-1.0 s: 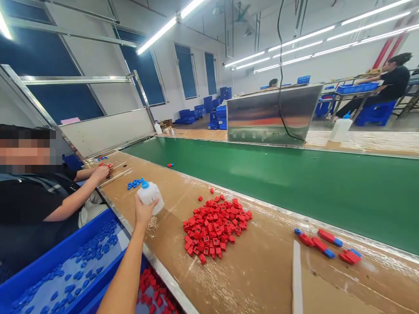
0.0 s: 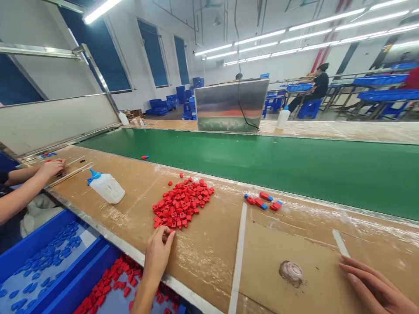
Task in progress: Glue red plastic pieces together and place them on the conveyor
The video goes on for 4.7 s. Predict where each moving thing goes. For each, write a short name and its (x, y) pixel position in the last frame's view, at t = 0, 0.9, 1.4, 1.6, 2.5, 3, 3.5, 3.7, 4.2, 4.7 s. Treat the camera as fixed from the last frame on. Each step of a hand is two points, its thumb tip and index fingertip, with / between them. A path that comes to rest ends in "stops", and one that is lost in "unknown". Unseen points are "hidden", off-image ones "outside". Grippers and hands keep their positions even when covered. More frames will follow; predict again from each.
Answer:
red piece with blue tip: (276, 206) (276, 204) (333, 247) (333, 268) (316, 264) (314, 263) (303, 287) (292, 287) (291, 291) (291, 299)
hollow red plastic block: (166, 234) (262, 262) (271, 275) (274, 277) (274, 279) (274, 279) (276, 282) (277, 285) (276, 286) (280, 293)
left hand: (174, 231)/(173, 236) (264, 265)/(261, 251) (273, 283)/(269, 264) (278, 287)/(273, 267) (280, 288)/(276, 272) (280, 289)/(276, 272) (282, 294)/(277, 276) (283, 296)/(278, 278) (284, 297)/(281, 280) (287, 301)/(290, 294)

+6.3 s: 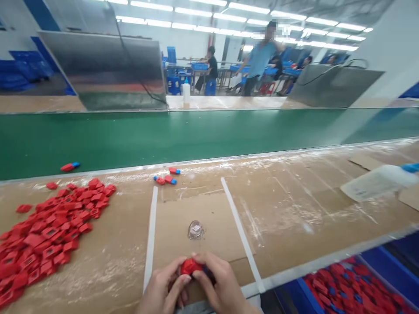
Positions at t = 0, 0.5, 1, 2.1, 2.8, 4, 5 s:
red piece with blue tip: (174, 171) (174, 171) (174, 171) (257, 218) (247, 220) (203, 229) (186, 267)
hollow red plastic block: hidden hidden (1, 310) (150, 261) (158, 262) (179, 271) (180, 272)

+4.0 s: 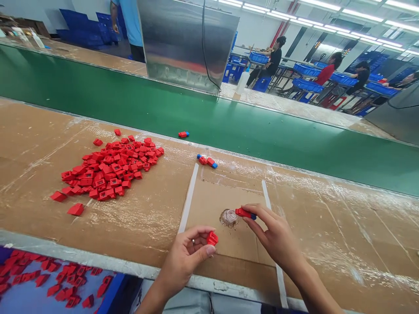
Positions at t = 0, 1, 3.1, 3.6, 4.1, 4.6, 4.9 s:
red piece with blue tip: (245, 214) (226, 238) hidden hidden hidden hidden hidden
red piece with blue tip: (183, 135) (183, 135) (183, 135) (183, 135) (241, 130) (300, 209) (262, 222)
hollow red plastic block: hidden hidden hidden (148, 169) (186, 211) (213, 234) (213, 240)
left hand: (217, 247)/(216, 231) (217, 248)/(220, 234) (144, 166)/(146, 165) (150, 172)/(151, 177) (190, 217)/(191, 206) (217, 242)/(214, 221) (219, 251)/(217, 233)
right hand: (246, 216)/(241, 210) (229, 246)/(228, 232) unknown

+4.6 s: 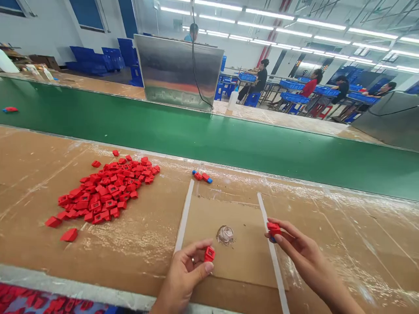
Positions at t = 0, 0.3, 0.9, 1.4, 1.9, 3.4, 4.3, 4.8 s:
red piece with blue tip: (273, 229) (250, 235) (235, 234) (234, 233) (223, 266) (229, 270) (233, 273) hidden
hollow red plastic block: (209, 255) (210, 262) (209, 264) (210, 264) (213, 267) (217, 270) (220, 272) hidden
left hand: (214, 264)/(211, 240) (216, 274)/(214, 253) (215, 276)/(212, 255) (215, 276)/(213, 256) (218, 278)/(217, 260) (223, 278)/(225, 267) (223, 278)/(223, 268) (154, 179)/(149, 176)
right hand: (274, 234)/(266, 221) (257, 238)/(248, 223) (244, 236)/(237, 227) (245, 235)/(237, 226) (234, 276)/(230, 255) (230, 277)/(225, 262) (238, 282)/(232, 266) unknown

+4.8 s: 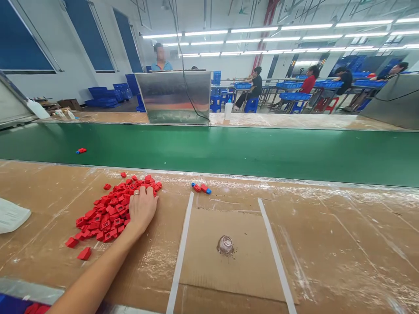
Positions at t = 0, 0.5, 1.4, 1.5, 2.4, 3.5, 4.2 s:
red piece with blue tip: (206, 189) (206, 189) (232, 201) (240, 218) (235, 240) (220, 276) (222, 285)
hollow red plastic block: hidden (158, 215) (204, 267) (209, 269) (212, 276) (213, 281) (214, 286)
left hand: (157, 196)/(153, 193) (158, 216)/(166, 212) (206, 278)/(209, 261) (214, 280)/(215, 264) (216, 284)/(217, 275) (216, 291)/(216, 275) (220, 293)/(222, 286)

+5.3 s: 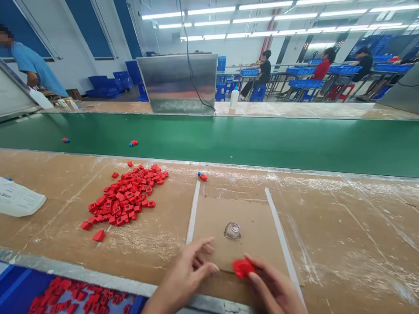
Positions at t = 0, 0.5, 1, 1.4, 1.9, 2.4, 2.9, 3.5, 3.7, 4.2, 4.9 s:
red piece with blue tip: (202, 176) (202, 176) (202, 176) (202, 177) (281, 209) (269, 217) (246, 222) (241, 226) (241, 223) (238, 229) (223, 251)
hollow red plastic block: hidden (151, 204) (170, 228) (190, 254) (207, 242) (214, 248) (213, 251) (213, 252) (214, 252) (216, 253) (217, 255)
left hand: (212, 258)/(211, 240) (151, 207)/(155, 200) (176, 229)/(177, 228) (202, 258)/(202, 257) (205, 244)/(209, 232) (219, 257)/(218, 243) (217, 258)/(215, 245) (219, 260)/(217, 248) (218, 259)/(217, 247) (219, 260)/(217, 245) (221, 264)/(222, 250)

